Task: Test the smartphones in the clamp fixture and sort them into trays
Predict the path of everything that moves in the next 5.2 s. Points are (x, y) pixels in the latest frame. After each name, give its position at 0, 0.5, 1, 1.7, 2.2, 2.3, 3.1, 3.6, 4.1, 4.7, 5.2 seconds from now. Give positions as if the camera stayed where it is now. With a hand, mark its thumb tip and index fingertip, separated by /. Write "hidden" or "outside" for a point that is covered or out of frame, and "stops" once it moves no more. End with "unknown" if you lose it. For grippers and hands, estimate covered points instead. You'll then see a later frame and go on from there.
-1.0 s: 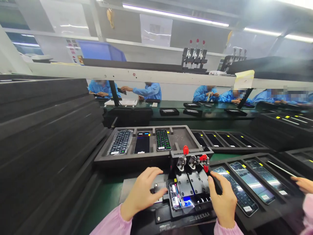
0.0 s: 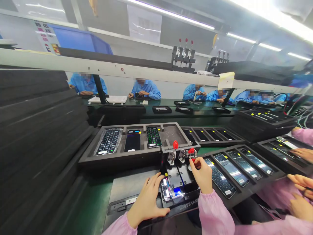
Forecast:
smartphone with yellow sticker: (176, 187) (175, 187) (160, 193) (126, 204) stops
black sliding phone holder plate: (177, 191) (177, 191) (161, 196) (128, 206) stops
red-handled toggle clamp lever: (194, 160) (194, 160) (203, 152) stops
left hand: (166, 211)/(165, 177) (166, 212)/(165, 178) (146, 217)/(149, 181) (95, 211)/(103, 188) (95, 212)/(104, 189) (95, 213)/(104, 189) (105, 195)/(111, 185) (113, 193)/(113, 198) (110, 196)/(109, 202) stops
right hand: (190, 160)/(195, 165) (190, 160)/(196, 166) (209, 170)/(211, 178) (148, 207)/(147, 198) (146, 206)/(148, 196) (146, 207)/(147, 189) (143, 221)/(148, 194) (153, 202)/(152, 187) (149, 216)/(149, 195) (147, 225)/(149, 196) (144, 225)/(149, 199)

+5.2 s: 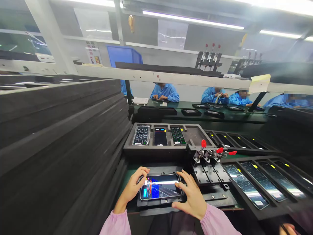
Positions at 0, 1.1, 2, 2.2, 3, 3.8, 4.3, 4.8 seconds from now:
smartphone with yellow sticker: (160, 187) (160, 188) (160, 187) (160, 187) (160, 188) (161, 188) (158, 189) (170, 177)
black foam tray with four phones: (270, 181) (270, 181) (270, 181) (270, 181) (270, 181) (270, 181) (270, 181) (172, 127)
left hand: (147, 176)/(146, 180) (146, 176)/(146, 180) (146, 176)/(145, 180) (146, 176)/(145, 180) (146, 176)/(145, 180) (145, 175)/(146, 178) (147, 150)/(149, 146) (163, 140)/(164, 137)
right hand: (174, 207)/(176, 187) (174, 203)/(176, 182) (175, 203)/(177, 184) (174, 204)/(177, 187) (173, 204)/(175, 183) (175, 205)/(179, 179) (156, 203)/(151, 167) (173, 189)/(167, 153)

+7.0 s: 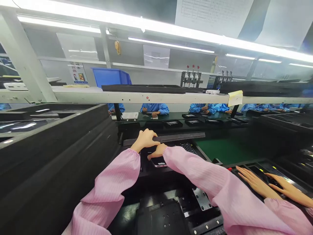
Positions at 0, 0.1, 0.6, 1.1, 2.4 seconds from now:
smartphone with yellow sticker: (159, 159) (166, 169) (162, 220) (157, 229) (184, 216)
black sliding phone holder plate: (160, 222) (160, 222) (160, 222) (160, 222) (186, 220)
black foam tray with four phones: (165, 138) (166, 139) (166, 148) stops
left hand: (160, 143)/(158, 139) (160, 146)/(158, 141) (153, 165)/(157, 160) (138, 220)/(138, 206) (172, 206)/(176, 202)
right hand: (148, 160)/(156, 152) (152, 170)/(159, 154) outside/(159, 206) outside/(155, 210) (210, 193)/(206, 188)

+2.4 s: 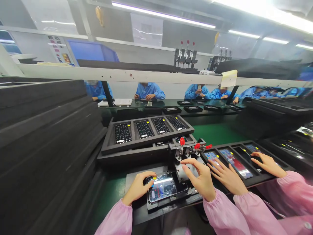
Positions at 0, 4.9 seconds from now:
red-handled toggle clamp lever: (182, 142) (180, 163)
left hand: (153, 179)/(158, 176) (123, 153)/(121, 144)
right hand: (185, 166)/(183, 163) (191, 181)/(186, 167)

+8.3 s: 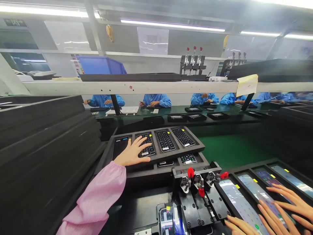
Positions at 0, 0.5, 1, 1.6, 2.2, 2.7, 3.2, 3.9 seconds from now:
smartphone with yellow sticker: (180, 221) (180, 221) (180, 221) (189, 221) (192, 221) stops
black sliding phone holder plate: (181, 224) (181, 224) (181, 224) (190, 226) (194, 225) stops
red-handled toggle clamp lever: (224, 176) (224, 176) (224, 176) (224, 176) (214, 187) stops
red-handled toggle clamp lever: (201, 192) (201, 192) (204, 197) (210, 178) stops
left hand: (149, 157)/(151, 143) (145, 141)/(141, 135) outside/(154, 196) outside/(172, 206) outside/(179, 210) (145, 141)/(142, 135) (147, 151)/(142, 139) outside/(176, 204)

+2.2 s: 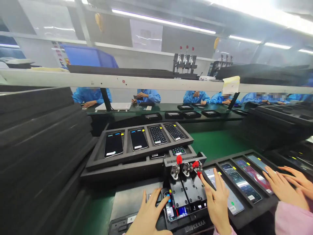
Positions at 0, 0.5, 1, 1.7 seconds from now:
left hand: outside/(169, 196) (138, 136)/(134, 131) (140, 144)/(134, 133) outside/(166, 191)

